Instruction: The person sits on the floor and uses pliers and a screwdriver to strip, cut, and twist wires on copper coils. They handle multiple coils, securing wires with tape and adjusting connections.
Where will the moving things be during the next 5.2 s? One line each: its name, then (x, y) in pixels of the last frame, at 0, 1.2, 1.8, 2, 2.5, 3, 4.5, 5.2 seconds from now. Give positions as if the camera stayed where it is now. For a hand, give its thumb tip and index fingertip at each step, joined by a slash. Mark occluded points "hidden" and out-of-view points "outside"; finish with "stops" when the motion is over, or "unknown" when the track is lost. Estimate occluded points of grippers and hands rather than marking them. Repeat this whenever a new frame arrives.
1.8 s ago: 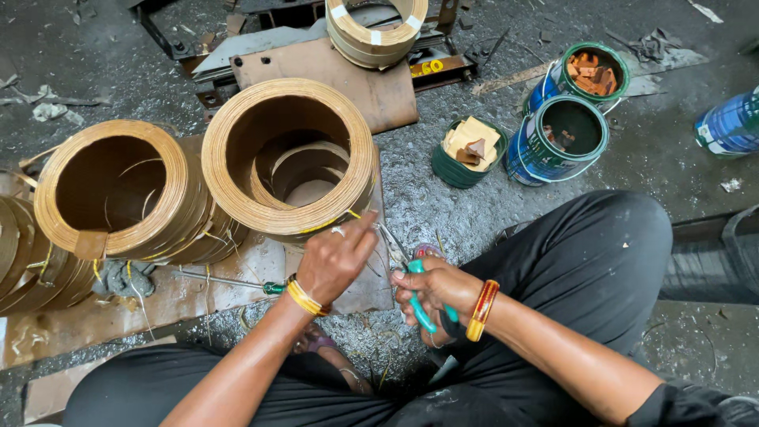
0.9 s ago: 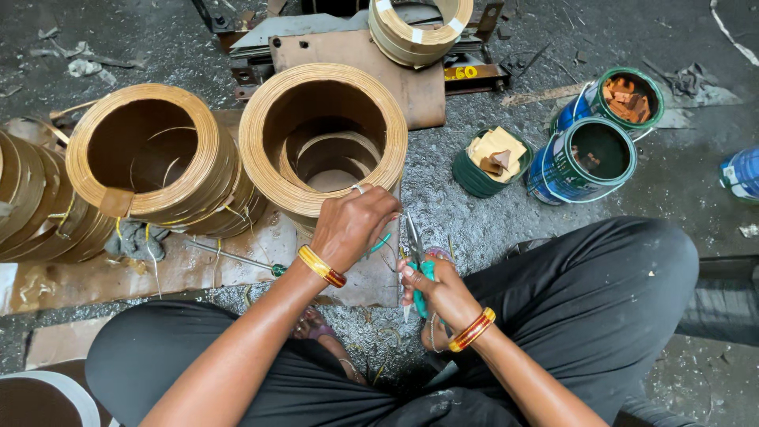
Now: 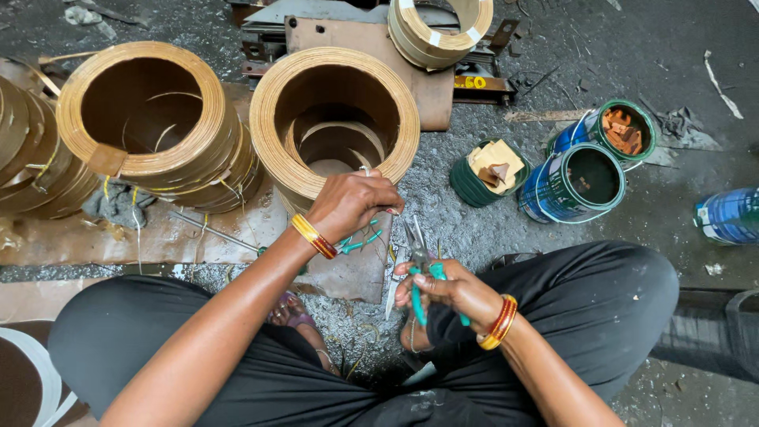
teal-handled long-nose pliers: (422, 263) (387, 245) (376, 248) (372, 250) (372, 242) (381, 250) (372, 309) (332, 271)
left hand: (385, 208)/(395, 209) (393, 213)/(397, 209) (392, 214)/(399, 209) (391, 215)/(399, 212) (392, 214)/(399, 211) (388, 212)/(398, 213) (397, 211)/(407, 208) outside
right hand: (416, 279)/(398, 278) (399, 262)/(388, 274) (399, 263)/(360, 268) (398, 263)/(360, 269) (400, 260)/(387, 277) (400, 265)/(389, 276) (420, 292)/(415, 296) (358, 275)/(362, 261)

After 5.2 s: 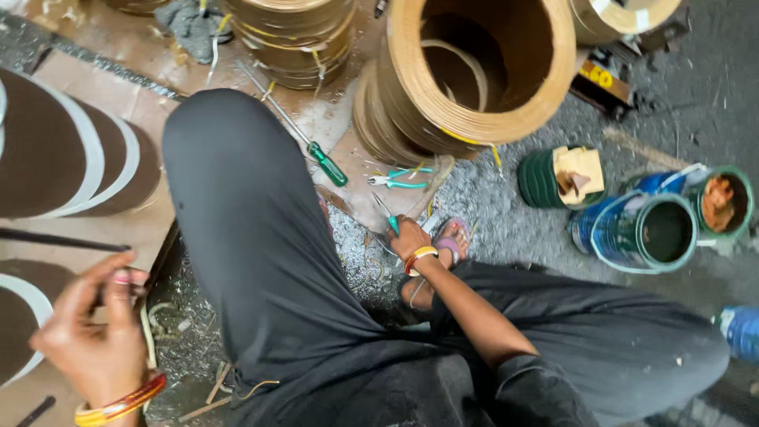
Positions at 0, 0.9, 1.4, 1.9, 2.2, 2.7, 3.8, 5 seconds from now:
teal-handled long-nose pliers: (389, 218) hidden hidden (415, 240) stops
small teal-handled wire cutters: (397, 179) (397, 179) (397, 179) (397, 179) (397, 179) (407, 257) (406, 277) (475, 250)
small metal knife: hidden hidden hidden (410, 256) (421, 189) hidden hidden hidden
long thin paper-covered wire: hidden (216, 101) (227, 124) (281, 164) (389, 269) (376, 253) (394, 256) (384, 260)
left hand: (127, 265)/(138, 249) (237, 122)/(224, 119) (239, 161)/(225, 125) (271, 210)/(288, 172) (383, 261)/(397, 252) (377, 248)/(383, 244) (391, 263)/(392, 260) (452, 221)/(480, 205)
right hand: (392, 239)/(403, 230) (428, 245)/(430, 232) (437, 250)/(432, 235) (432, 271)/(429, 257) (408, 220)/(406, 209) (416, 263)/(420, 255) (389, 287)/(392, 273) (394, 266)/(395, 260)

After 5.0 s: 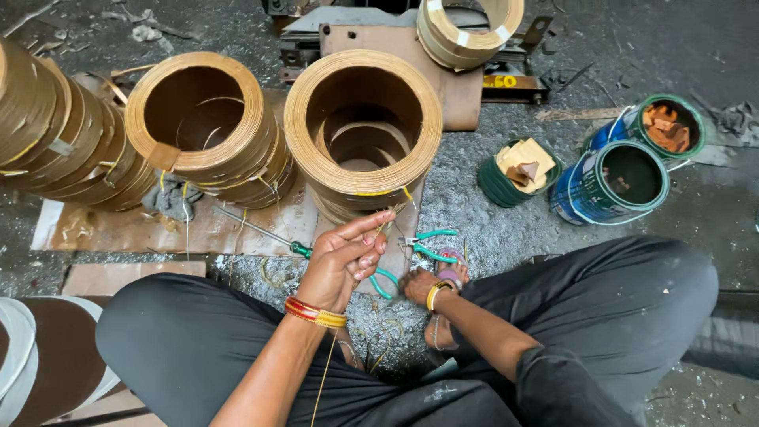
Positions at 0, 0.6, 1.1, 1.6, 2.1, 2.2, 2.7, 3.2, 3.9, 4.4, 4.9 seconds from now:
small metal knife: hidden (402, 239) (472, 221) (502, 187) (416, 236) (419, 257) hidden hidden hidden hidden hidden
long thin paper-covered wire: (344, 311) (386, 311) (378, 308) (380, 313) (343, 299) (338, 311) (404, 210) (407, 212) (408, 212) (409, 208) (405, 213)
left hand: (373, 243)/(389, 213) (401, 255)/(416, 219) (402, 250)/(413, 206) (406, 250)/(414, 206) (369, 222)/(368, 182) (374, 218)/(373, 185) (400, 210)/(402, 205) (402, 212)/(401, 206) (407, 206)/(406, 202) stops
right hand: (407, 289)/(405, 283) (445, 243)/(444, 236) (476, 219)/(469, 210) (477, 205)/(479, 207) (440, 244)/(449, 228) (434, 224)/(439, 215) (417, 208)/(410, 215) (420, 205)/(414, 215) (419, 203)/(415, 217) (419, 209)/(422, 198) (414, 208)/(410, 213)

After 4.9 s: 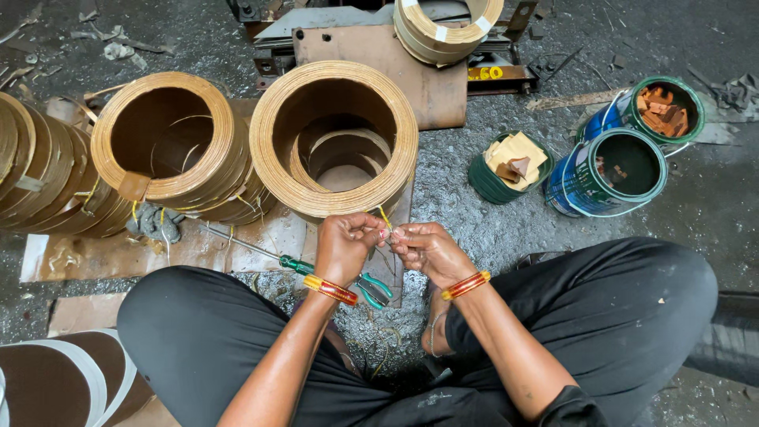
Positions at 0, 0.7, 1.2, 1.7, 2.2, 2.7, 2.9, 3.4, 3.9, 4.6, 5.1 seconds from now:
teal-handled long-nose pliers: (370, 288) (370, 288) (370, 288) (370, 288) (370, 288) (370, 288) (370, 288) (370, 288) (336, 265) (379, 290) (394, 326)
long thin paper-covered wire: (387, 237) (385, 236) (387, 233) (385, 237) (384, 232) (386, 236) (386, 236) (387, 233) (393, 228) (394, 229) (364, 296)
right hand: (395, 230)/(392, 236) (398, 234)/(400, 232) (405, 236)/(404, 221) (395, 234)/(398, 240) (401, 238)/(397, 223) (390, 233)/(401, 235) (395, 229)/(397, 241) (407, 254)/(413, 252) (362, 284)/(365, 272) (392, 290)/(403, 289) (426, 299)/(416, 296)

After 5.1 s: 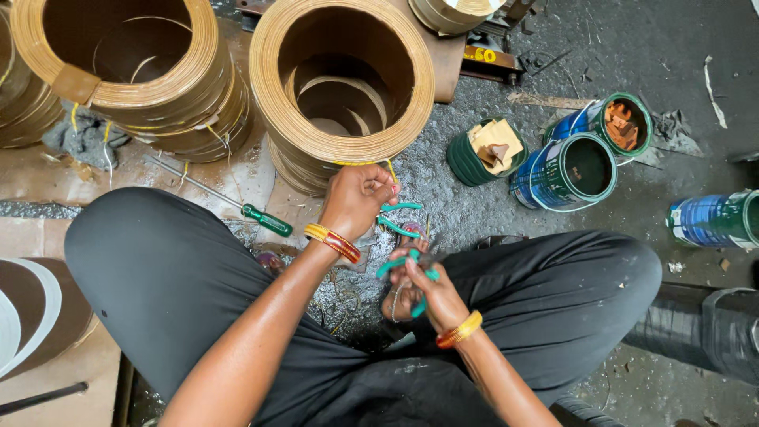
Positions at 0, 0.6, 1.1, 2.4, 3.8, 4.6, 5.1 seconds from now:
teal-handled long-nose pliers: (414, 267) (391, 230) (388, 234) (398, 186) (418, 174) (398, 163) (402, 187)
long thin paper-covered wire: (355, 249) (304, 333) (301, 343) (322, 306) (328, 301) stops
right hand: (412, 261)/(400, 259) (388, 229)/(382, 235) (392, 228)/(391, 252) (406, 190)/(412, 177) (408, 162)/(431, 151) (399, 160)/(422, 137) (405, 193)/(414, 178)

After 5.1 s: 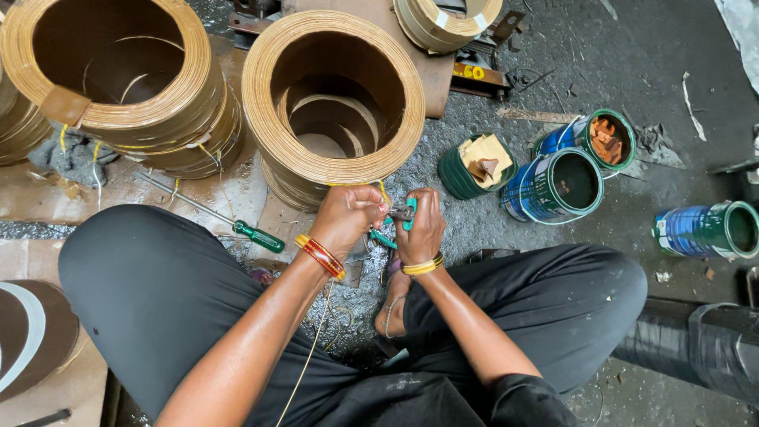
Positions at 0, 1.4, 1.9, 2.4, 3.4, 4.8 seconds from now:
teal-handled long-nose pliers: (406, 213) (409, 200) (401, 229) (398, 212) (389, 234) (387, 228)
long thin paper-covered wire: (323, 318) (317, 317) (321, 316) (326, 313) (349, 316) (354, 324)
left hand: (390, 209)/(388, 210) (386, 210)/(387, 213) (385, 208)/(384, 211) (384, 206)/(385, 208) (374, 209)/(382, 212) (368, 217)/(378, 219)
right hand: (401, 212)/(412, 198) (396, 191)/(414, 178) (381, 226)/(389, 222) (393, 215)/(402, 187) (377, 233)/(390, 217) (375, 238)/(366, 221)

